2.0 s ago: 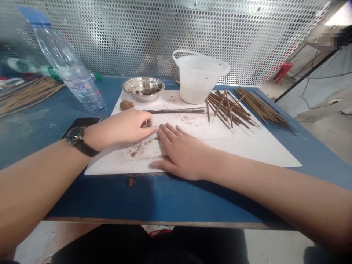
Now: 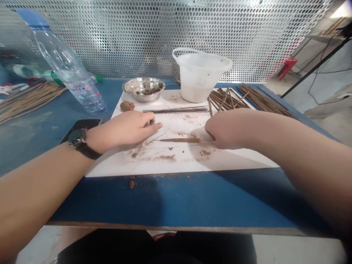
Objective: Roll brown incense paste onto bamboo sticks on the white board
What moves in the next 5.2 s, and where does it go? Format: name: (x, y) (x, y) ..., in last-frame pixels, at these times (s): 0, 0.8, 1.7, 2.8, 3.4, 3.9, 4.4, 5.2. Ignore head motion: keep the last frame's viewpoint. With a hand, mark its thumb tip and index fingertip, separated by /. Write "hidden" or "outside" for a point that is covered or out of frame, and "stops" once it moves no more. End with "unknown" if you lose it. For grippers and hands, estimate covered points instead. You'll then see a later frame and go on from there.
paste-coated bamboo incense stick: (181, 140) (170, 139) (172, 149) (173, 137) (174, 144) stops
small lump of brown incense paste: (149, 123) (147, 119) (144, 119) stops
left hand: (161, 126)/(148, 132) (156, 122)/(145, 130) (148, 121)/(142, 127) (150, 123)/(141, 128) (151, 124)/(141, 128) stops
right hand: (207, 143)/(219, 143) (176, 130)/(182, 131) (134, 198)/(150, 145) (143, 160)/(157, 126) (141, 177)/(158, 135) (128, 203)/(151, 147) (135, 188)/(153, 143) (141, 183)/(160, 139)

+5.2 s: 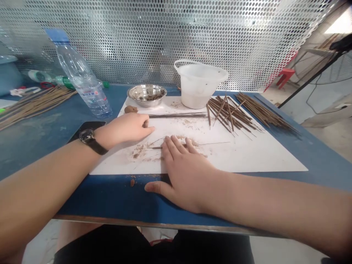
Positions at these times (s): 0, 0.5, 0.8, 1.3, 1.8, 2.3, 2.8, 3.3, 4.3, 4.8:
paste-coated bamboo incense stick: (175, 147) (176, 146) (176, 142) (178, 145) (178, 136) (177, 134) (175, 134) (169, 140) (171, 144) (174, 145)
small lump of brown incense paste: (146, 124) (145, 123) (145, 124) (146, 124) (148, 128) (152, 127) (147, 125) (138, 129) (146, 125) (147, 126)
left hand: (154, 129)/(144, 130) (154, 130)/(144, 131) (155, 130)/(144, 131) (154, 130)/(144, 131) (154, 137)/(150, 137) (155, 134)/(152, 137) (152, 133)/(151, 136) (143, 140)/(137, 141) (152, 133)/(143, 133) (153, 133)/(143, 133)
right hand: (141, 182)/(160, 142) (142, 179)/(161, 140) (147, 166)/(163, 134) (149, 173)/(166, 138) (166, 142)/(173, 136) (161, 136)/(166, 135) (162, 134)/(165, 136) (142, 159)/(153, 134) (138, 174)/(154, 138) (143, 177)/(156, 140)

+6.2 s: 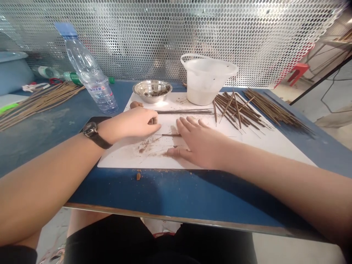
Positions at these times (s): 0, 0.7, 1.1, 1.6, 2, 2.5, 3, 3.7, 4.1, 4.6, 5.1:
paste-coated bamboo incense stick: (181, 136) (165, 131) (160, 131) (160, 134) (160, 138) (166, 129) (160, 144) (160, 147) (165, 139) (163, 146) (166, 143)
small lump of brown incense paste: (153, 120) (185, 130) (189, 126) (194, 120) (196, 117) (194, 117) (192, 119) (192, 119) (196, 118) (194, 118) (200, 111)
left hand: (160, 128)/(150, 129) (175, 139)/(170, 125) (180, 151)/(170, 120) (179, 155)/(172, 122) (172, 170)/(173, 130) (189, 144)/(180, 115) (168, 193)/(170, 142) (170, 162)/(174, 128) (193, 137)/(188, 113) (189, 167)/(185, 129) (195, 159)/(193, 125)
right hand: (166, 148)/(175, 126) (191, 135)/(187, 139) (179, 118)/(195, 128) (185, 98)/(194, 126) (192, 92)/(194, 125) (187, 96)/(193, 124) (186, 98)/(191, 125) (186, 97)/(191, 126) (192, 91)/(195, 124) (192, 91)/(193, 125) (210, 78)/(200, 111)

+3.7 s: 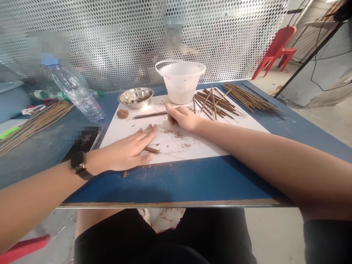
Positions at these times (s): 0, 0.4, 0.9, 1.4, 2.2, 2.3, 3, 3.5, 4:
paste-coated bamboo incense stick: (145, 147) (150, 140) (147, 146) (149, 143) (151, 145) (150, 148) (152, 147) (163, 141) (156, 144)
small lump of brown incense paste: (171, 119) (174, 117) (172, 118) (177, 110) (179, 108) (179, 107) (181, 106) (181, 105) (180, 109)
left hand: (154, 159)/(158, 129) (173, 135)/(171, 114) (169, 161)/(168, 128) (174, 153)/(174, 124) (178, 158)/(176, 129) (174, 172)/(174, 136) (180, 163)/(179, 131) (190, 138)/(185, 116) (191, 151)/(182, 124)
right hand: (161, 100)/(172, 125) (164, 95)/(174, 123) (165, 95)/(173, 124) (178, 82)/(177, 111) (181, 81)/(179, 109) (181, 82)/(178, 109) (180, 83)/(179, 107) (181, 82)/(182, 105) (172, 95)/(182, 107)

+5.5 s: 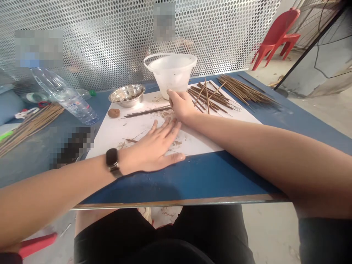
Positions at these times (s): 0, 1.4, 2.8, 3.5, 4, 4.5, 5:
paste-coated bamboo incense stick: (149, 144) (151, 133) (155, 138) (153, 149) (156, 138) (159, 135) (160, 135)
small lump of brown incense paste: (171, 103) (123, 133) (121, 130) (124, 128) (123, 130) stops
left hand: (189, 157)/(180, 125) (130, 141)/(130, 142) (131, 136)/(129, 139) (133, 137)/(132, 135) stops
right hand: (165, 83)/(173, 102) (145, 138)/(152, 131) (123, 167)/(144, 135) (128, 195)/(149, 150) (135, 164)/(151, 132) (136, 152)/(154, 126) (146, 154)/(158, 128)

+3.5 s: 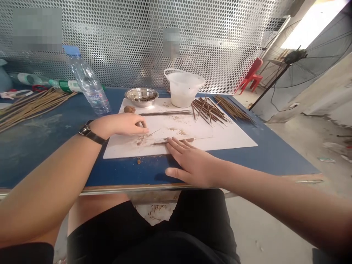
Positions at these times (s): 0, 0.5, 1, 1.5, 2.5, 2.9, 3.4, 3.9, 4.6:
paste-coated bamboo incense stick: (174, 142) (172, 134) (173, 133) (174, 133) (179, 142) (179, 135) (179, 135) (182, 140) (183, 133)
left hand: (149, 132)/(143, 132) (149, 134)/(143, 132) (149, 132)/(143, 132) (148, 132)/(143, 132) (148, 131)/(143, 131) (157, 119)/(153, 119) (157, 120)/(155, 121) (156, 121)/(152, 122) (156, 117)/(156, 112)
right hand: (161, 174)/(164, 145) (159, 153)/(163, 130) (158, 143)/(165, 126) (166, 146)/(169, 128) (182, 171)/(180, 141) (173, 146)/(177, 128) (176, 144)/(179, 128) (190, 162)/(185, 137) (206, 128)/(205, 133)

